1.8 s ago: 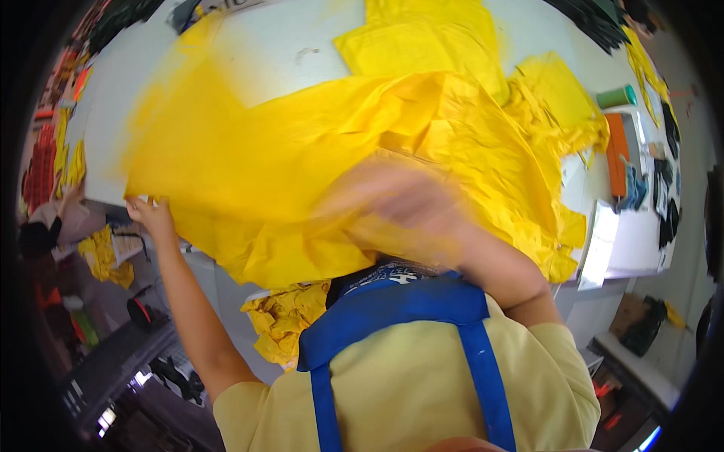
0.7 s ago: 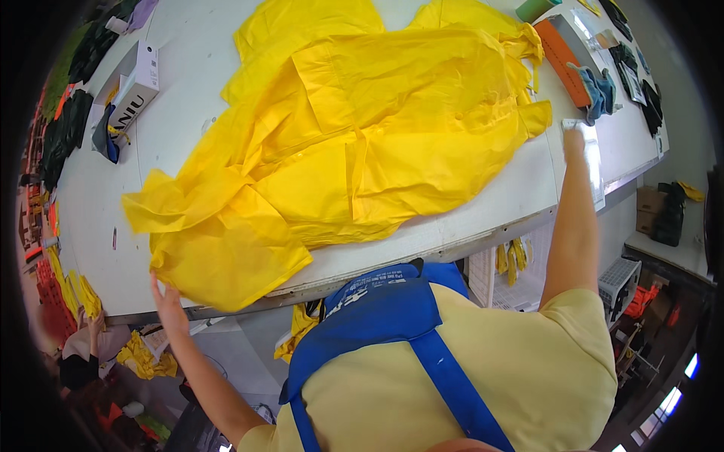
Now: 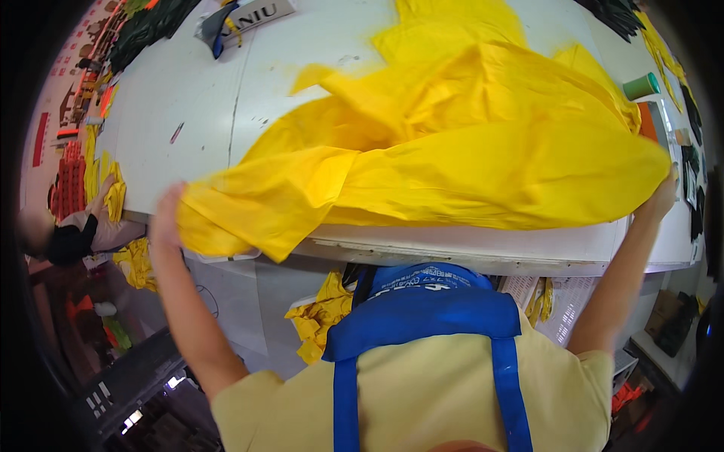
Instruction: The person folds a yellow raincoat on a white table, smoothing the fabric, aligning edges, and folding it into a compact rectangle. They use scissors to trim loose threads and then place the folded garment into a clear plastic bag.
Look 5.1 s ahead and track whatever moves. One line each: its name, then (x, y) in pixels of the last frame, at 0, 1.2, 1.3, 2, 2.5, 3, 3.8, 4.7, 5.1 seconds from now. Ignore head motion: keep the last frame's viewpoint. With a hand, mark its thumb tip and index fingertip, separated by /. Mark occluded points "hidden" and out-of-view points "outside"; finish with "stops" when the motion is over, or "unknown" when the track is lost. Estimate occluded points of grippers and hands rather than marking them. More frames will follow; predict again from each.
yellow raincoat: (424, 164) (401, 127) (410, 132) (326, 151) (314, 50) (354, 41) (406, 116) (333, 132) (358, 131)
left hand: (184, 183)/(198, 180) (177, 213)/(182, 200) (185, 222)/(189, 214) (116, 192)/(120, 180) unknown
right hand: (664, 160)/(653, 146) (630, 134)/(622, 130) (634, 142)/(626, 137) (696, 125)/(689, 110) unknown

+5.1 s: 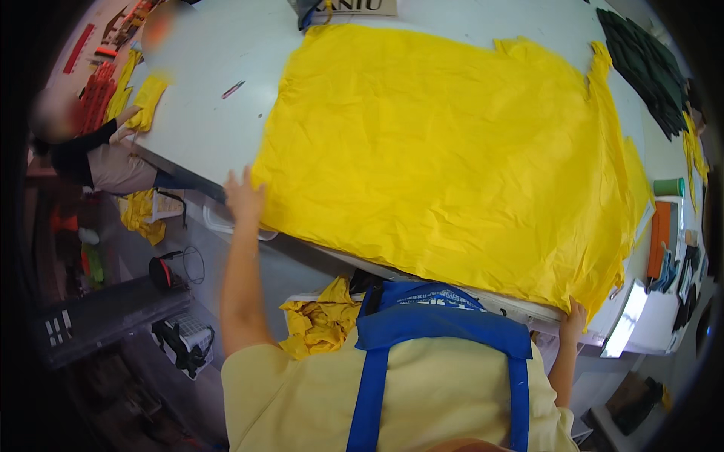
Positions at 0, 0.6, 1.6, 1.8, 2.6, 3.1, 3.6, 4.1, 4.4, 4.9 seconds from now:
yellow raincoat: (436, 158) (447, 169) (474, 179) (472, 182) (489, 187) (509, 190) (498, 195) (516, 201) (506, 193) (498, 197)
left hand: (267, 186)/(255, 170) (330, 156)/(322, 132) (344, 162)/(339, 139) unknown
right hand: (569, 315)/(573, 297) (564, 299)/(572, 282) (631, 208)/(635, 212) (619, 189)/(628, 196) (610, 244)/(622, 237) (604, 252)/(606, 252) (569, 336)/(568, 334) (520, 300)/(529, 277) (594, 271)/(596, 255) (590, 242)/(597, 234)

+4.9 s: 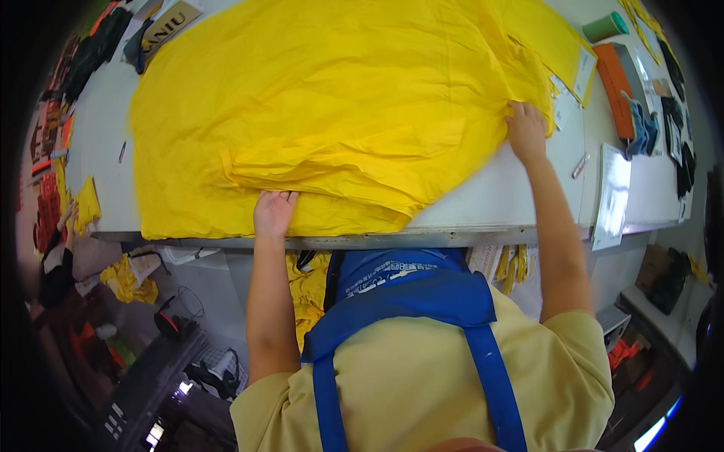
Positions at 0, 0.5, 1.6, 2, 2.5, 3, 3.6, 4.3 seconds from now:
yellow raincoat: (334, 119) (273, 142) (315, 140) (294, 158) (257, 171) (257, 165) (285, 141) (285, 140)
thread snips scissors: (580, 165) (580, 165) (574, 156) (533, 167) (388, 219) (516, 161) (537, 189) (537, 189)
left hand: (271, 186)/(270, 167) (228, 168)/(236, 153) (387, 157)/(395, 127) (378, 167)/(380, 137) (347, 180)/(350, 152) (343, 190)/(347, 151) (364, 219)/(346, 171) (230, 205)/(223, 171)
right hand: (506, 117)/(510, 104) (343, 211)/(337, 193) (564, 164)/(570, 167) (506, 166)/(503, 144) (399, 209)/(409, 190) (521, 144)/(525, 140) (380, 202)/(365, 160) (377, 209)/(365, 187)

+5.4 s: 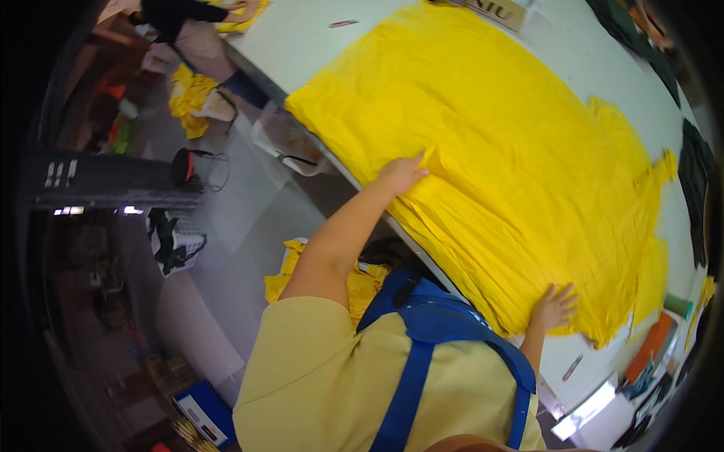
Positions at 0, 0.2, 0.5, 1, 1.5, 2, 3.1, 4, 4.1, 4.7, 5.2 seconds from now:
yellow raincoat: (486, 169) (482, 171) (486, 188) (507, 183) (534, 217) (536, 236) (564, 214) (548, 236) (546, 239) (531, 214) (535, 210)
left hand: (431, 172)/(423, 154) (373, 141)/(351, 130) (341, 136)/(333, 133) (357, 72)/(355, 71) (487, 211)/(504, 191) (479, 209)/(497, 190) (600, 266)/(612, 254) (596, 220)/(593, 211) (608, 228)/(602, 219) (507, 140)/(496, 130) (558, 208)/(558, 195)
right hand: (556, 291)/(575, 287) (550, 317)/(568, 310) (513, 341)/(520, 328) (599, 312)/(597, 313) (599, 335)/(610, 327) (575, 364)/(577, 356) (660, 204)/(658, 193) (592, 309)/(594, 303) (590, 306)/(590, 301) (594, 288)/(597, 282) (573, 230)/(571, 219)

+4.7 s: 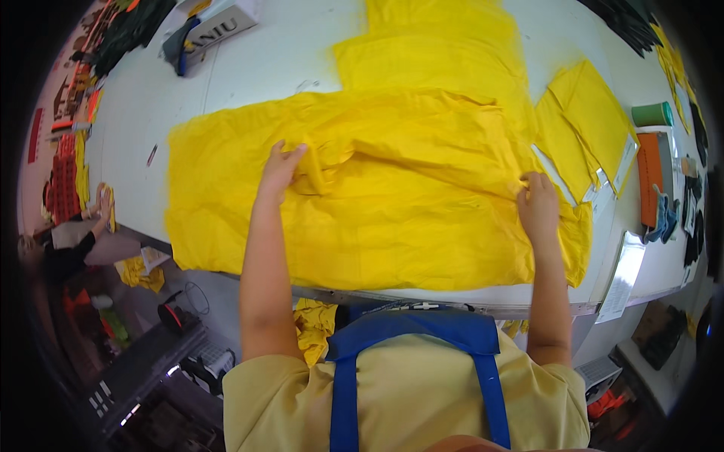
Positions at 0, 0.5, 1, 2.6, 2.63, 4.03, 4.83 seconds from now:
yellow raincoat: (373, 192) (340, 216) (408, 270) (370, 276) (371, 276) (389, 274) (371, 214)
thread snips scissors: (564, 286) (564, 286) (564, 286) (469, 350) (471, 349) (592, 291) (592, 291)
left hand: (302, 145)/(292, 142) (339, 213)/(334, 194) (391, 273)/(390, 254) (447, 309)/(454, 301) (448, 308)/(454, 302) (480, 297)/(480, 274) (297, 211)/(292, 213)
right hand: (519, 193)/(519, 185) (397, 198)/(391, 184) (556, 242)/(564, 233) (478, 327)/(487, 317) (478, 326)/(488, 317) (473, 324)/(486, 246) (450, 213)/(461, 184)

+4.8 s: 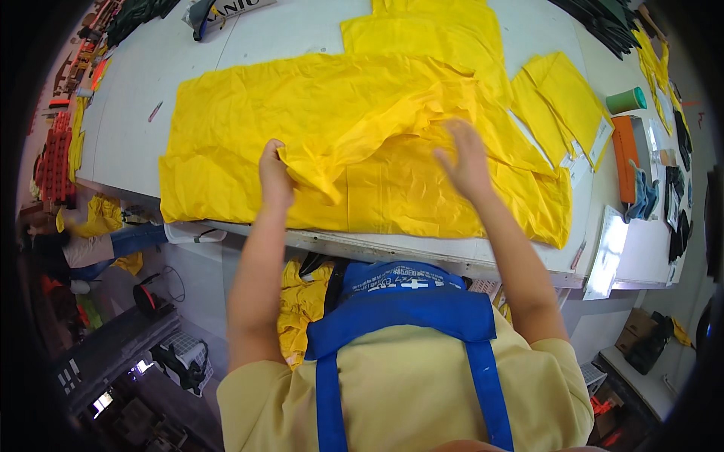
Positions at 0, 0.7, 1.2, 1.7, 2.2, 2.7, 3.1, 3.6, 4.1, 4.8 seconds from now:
yellow raincoat: (362, 153) (339, 144) (333, 140) (339, 140) (340, 138) (328, 144) (326, 189) (382, 190) (337, 181) (278, 173)
left hand: (293, 145)/(289, 146) (269, 99)/(270, 95) (257, 104)/(256, 111) (282, 87)/(271, 72) (286, 76)/(286, 59) (265, 80)/(274, 69) (266, 226)/(266, 217) (269, 213)/(275, 205) (280, 210)/(284, 203) (186, 212)/(185, 211)
right hand: (435, 153)/(444, 126) (468, 82)/(474, 84) (475, 74)/(480, 81) (473, 75)/(481, 83) (473, 79)/(482, 82) (501, 101)/(503, 84) (479, 235)/(478, 229) (542, 183)/(542, 167) (502, 190)/(500, 144) (409, 205)/(407, 178)

